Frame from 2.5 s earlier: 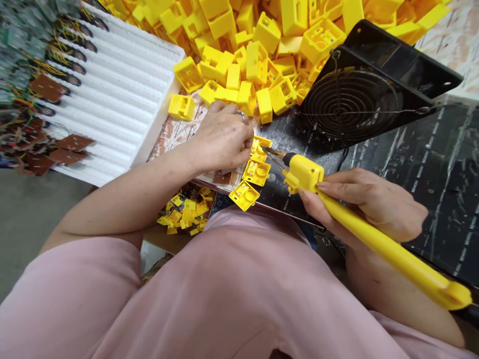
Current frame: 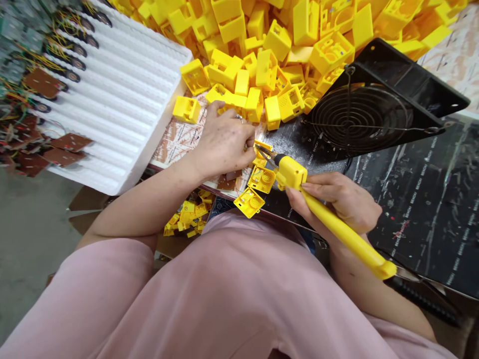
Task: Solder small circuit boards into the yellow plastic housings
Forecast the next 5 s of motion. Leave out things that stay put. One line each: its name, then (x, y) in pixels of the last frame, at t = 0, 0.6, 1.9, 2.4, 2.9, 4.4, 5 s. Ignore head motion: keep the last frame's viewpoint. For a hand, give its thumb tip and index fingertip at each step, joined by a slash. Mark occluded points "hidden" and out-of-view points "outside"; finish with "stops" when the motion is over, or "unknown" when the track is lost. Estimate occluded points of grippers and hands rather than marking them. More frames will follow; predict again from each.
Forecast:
yellow soldering gun: (311, 201) (313, 201) (371, 221) (368, 232) (349, 202) (302, 163) (299, 171)
yellow plastic housing: hidden hidden hidden hidden (261, 166) (279, 164) (268, 160)
yellow plastic housing: hidden hidden hidden hidden hidden (247, 191) (259, 186)
left hand: (254, 146)/(248, 149) (250, 146)/(248, 148) (274, 183)/(278, 158) (234, 144)/(239, 105) (258, 161)/(245, 158) (244, 198)/(252, 182) (233, 144)/(227, 125)
right hand: (288, 185)/(298, 194) (290, 185)/(300, 193) (337, 194)/(369, 182) (328, 209)/(380, 195) (306, 200)/(316, 180) (278, 177)/(279, 161) (260, 192)/(270, 168)

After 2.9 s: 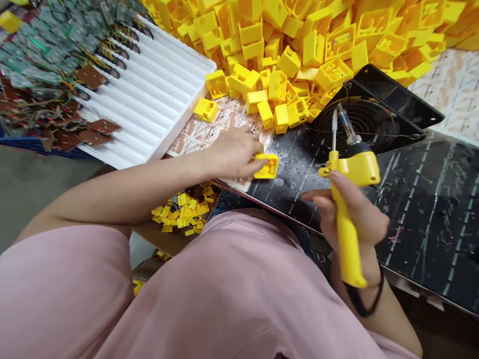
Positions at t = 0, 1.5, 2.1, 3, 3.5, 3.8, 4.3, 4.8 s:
yellow soldering gun: (344, 194) (304, 163) (301, 166) (301, 171) (298, 172) stops
yellow plastic housing: (266, 166) (283, 164) (272, 160) stops
yellow plastic housing: hidden (252, 186) (263, 182) stops
small bunch of wired circuit boards: hidden hidden hidden hidden hidden (79, 120) (46, 114) (67, 109)
left hand: (264, 159)/(252, 156) (248, 192)/(257, 179) (243, 142)/(239, 126) (216, 123)/(229, 105) unknown
right hand: (306, 194)/(316, 174) (281, 175)/(284, 160) (264, 186)/(276, 162) (268, 184)/(279, 161) (270, 180)/(279, 158) (271, 179)/(277, 159) (271, 179)/(276, 162) (274, 176)/(279, 161)

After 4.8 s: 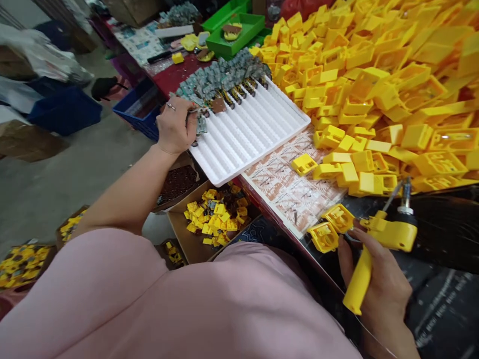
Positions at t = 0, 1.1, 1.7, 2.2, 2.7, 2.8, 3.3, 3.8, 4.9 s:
small bunch of wired circuit boards: (196, 122) hidden (186, 83) (281, 121) (282, 133) stops

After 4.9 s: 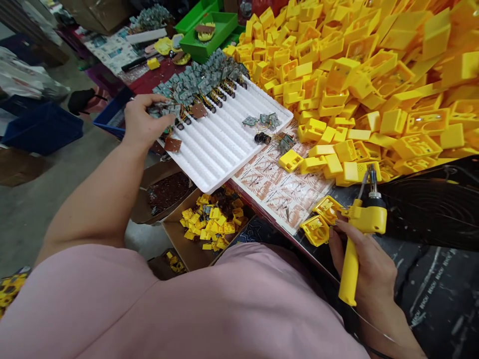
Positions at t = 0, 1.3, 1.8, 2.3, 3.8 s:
large bunch of wired circuit boards: (165, 112) (137, 101) (177, 98) (228, 94) (284, 150)
left hand: (172, 117)/(167, 101) (135, 98)/(119, 87) unknown
right hand: (331, 228)/(334, 222) (328, 224)/(337, 211) (329, 224)/(336, 209) (331, 225)/(332, 218) (330, 231)/(339, 214)

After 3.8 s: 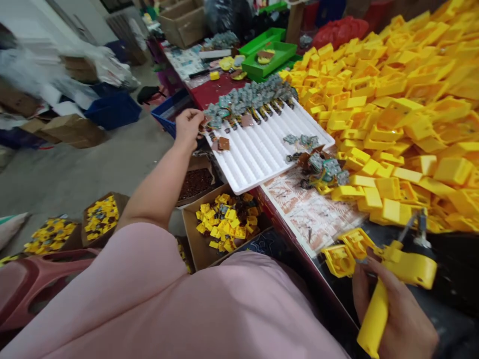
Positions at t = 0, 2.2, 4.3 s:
yellow soldering gun: (391, 277) (390, 276) outside
brown wired circuit board: (222, 144) (311, 139) (315, 148)
left hand: (203, 114)/(202, 112) (308, 148)/(309, 139) (334, 242)/(328, 243)
right hand: (353, 264)/(369, 249) (353, 259)/(363, 251) outside

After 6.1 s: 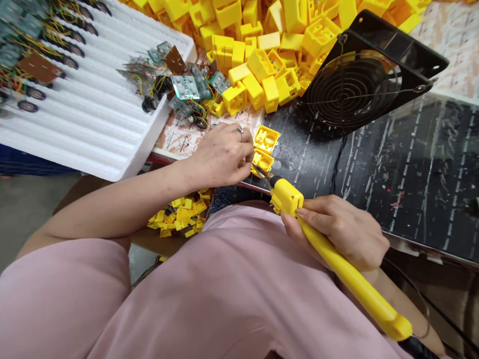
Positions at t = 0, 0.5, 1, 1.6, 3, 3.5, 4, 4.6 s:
yellow soldering gun: (314, 236) (322, 232) (348, 207) (295, 160) (337, 215) (335, 216) (348, 175) (290, 120)
left hand: (247, 160)/(245, 162) (246, 160)/(244, 163) (245, 155)/(242, 162) (242, 154)/(243, 153) (246, 155)/(245, 161) (248, 156)/(247, 162) (249, 155)/(246, 159) (221, 108)/(219, 107)
right hand: (281, 212)/(297, 219) (287, 207)/(304, 217) (305, 200)/(307, 169) (258, 181)/(271, 161) (303, 200)/(311, 191) (301, 201)/(307, 205) (299, 176)/(314, 147) (266, 148)/(269, 127)

